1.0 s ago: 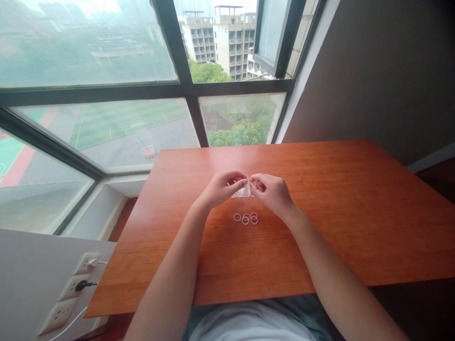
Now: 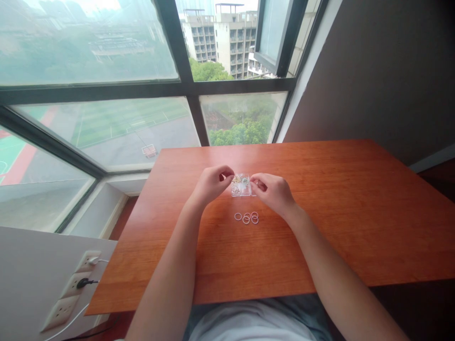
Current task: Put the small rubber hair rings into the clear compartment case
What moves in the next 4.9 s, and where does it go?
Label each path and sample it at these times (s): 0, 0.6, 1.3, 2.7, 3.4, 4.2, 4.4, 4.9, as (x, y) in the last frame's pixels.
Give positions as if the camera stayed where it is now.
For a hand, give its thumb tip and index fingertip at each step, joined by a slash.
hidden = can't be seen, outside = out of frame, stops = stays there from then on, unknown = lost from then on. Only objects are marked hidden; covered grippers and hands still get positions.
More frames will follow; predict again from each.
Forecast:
small pale rubber hair ring: (246, 220) (246, 220) (244, 216) (251, 180) hidden hidden hidden hidden
small pale rubber hair ring: (238, 217) (238, 217) (238, 217) (238, 217) (238, 217) (236, 196) (250, 180) (249, 180)
left hand: (232, 178)/(233, 179) (233, 180)/(235, 182) (233, 180)/(235, 182) (233, 180)/(236, 181) (229, 180)/(232, 181) (233, 180)/(236, 180) (237, 180)/(239, 181) (251, 182)/(251, 183)
right hand: (253, 185)/(251, 183) (251, 200)/(248, 201) (247, 213)/(246, 217) (255, 182)/(253, 181) (248, 189)/(246, 188) (242, 196)/(241, 199) (253, 181)/(251, 183) (254, 181)/(253, 182)

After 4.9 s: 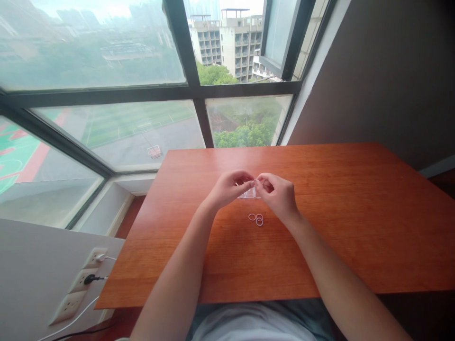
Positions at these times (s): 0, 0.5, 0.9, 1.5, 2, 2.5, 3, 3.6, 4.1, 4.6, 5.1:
small pale rubber hair ring: (252, 217) (252, 217) (252, 217) (252, 214) (251, 193) (255, 184) hidden hidden hidden hidden hidden
small pink rubber hair ring: (259, 223) (259, 223) (259, 223) (259, 223) (259, 223) (259, 223) (259, 223) (259, 223) (257, 213) (258, 195) (260, 190)
left hand: (256, 184)/(255, 185) (250, 182)/(251, 183) (245, 183)/(247, 184) (245, 183)/(247, 184) (245, 183)/(247, 184) (254, 186)/(253, 189) (249, 186)/(250, 187) (247, 185)/(248, 186) (247, 185)/(249, 187) (249, 185)/(250, 188) (258, 192)/(260, 195)
right hand: (259, 183)/(257, 184) (261, 181)/(259, 181) (258, 186)/(256, 185) (255, 211)/(255, 213) (254, 195)/(253, 195) (258, 187)/(258, 186) (261, 190)/(259, 190) (262, 219)/(262, 218) (261, 212)/(262, 214) (261, 195)/(262, 197) (263, 192)/(263, 193)

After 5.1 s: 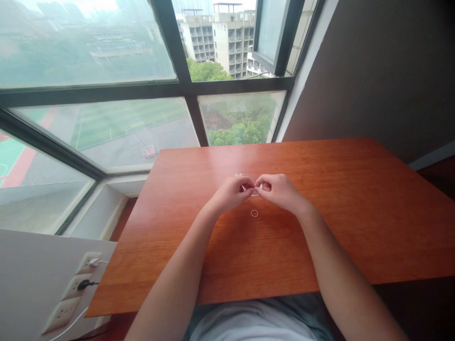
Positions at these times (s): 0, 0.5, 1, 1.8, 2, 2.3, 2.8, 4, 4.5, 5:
small pink rubber hair ring: (255, 213) (255, 213) (255, 213) (254, 210) (253, 198) (252, 190) (254, 186) hidden hidden hidden
left hand: (253, 190)/(254, 193) (240, 182)/(241, 184) (240, 182)/(241, 184) (240, 181)/(241, 183) (239, 181)/(241, 183) (238, 181)/(241, 183) (250, 188)/(253, 191) (239, 180)/(241, 182) (237, 180)/(240, 181) (225, 178)/(226, 177)
right hand: (257, 190)/(258, 190) (258, 188)/(258, 189) (260, 196)/(256, 198) (258, 210)/(257, 212) (257, 198)/(255, 199) (256, 192)/(255, 193) (257, 190)/(256, 190) (258, 187)/(256, 188) (258, 195)/(255, 197) (257, 205)/(257, 207)

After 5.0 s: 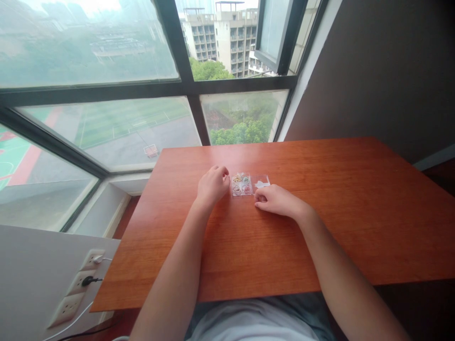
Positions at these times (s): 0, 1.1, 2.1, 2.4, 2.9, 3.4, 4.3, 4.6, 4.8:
left hand: (226, 177)/(228, 176) (236, 198)/(231, 181) (246, 195)/(239, 184) (246, 198)/(242, 182) (246, 198)/(244, 177) (248, 199)/(244, 180) stops
right hand: (259, 204)/(259, 206) (268, 183)/(266, 172) (251, 194)/(244, 181) (248, 195)/(246, 179) (248, 196)/(244, 179) (249, 194)/(246, 176) (256, 181)/(255, 181) (256, 182)/(255, 174) (254, 184)/(251, 177)

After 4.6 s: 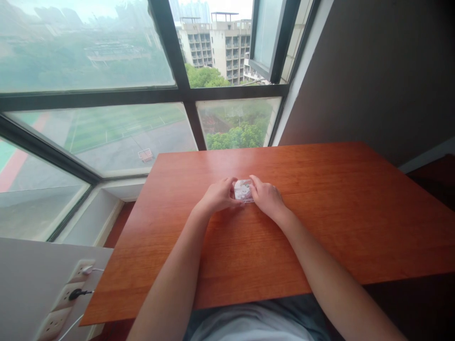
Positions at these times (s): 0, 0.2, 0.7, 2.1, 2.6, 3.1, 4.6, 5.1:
clear plastic compartment case: (243, 190) (243, 190) (249, 186) (293, 172) stops
left hand: (243, 205)/(240, 185) (243, 206)/(240, 186) (243, 196)/(244, 176) (243, 192)/(246, 190) (244, 194)/(249, 192) stops
right hand: (252, 186)/(251, 178) (250, 188)/(247, 181) (247, 192)/(254, 179) (247, 189)/(243, 187) (248, 190)/(245, 188) stops

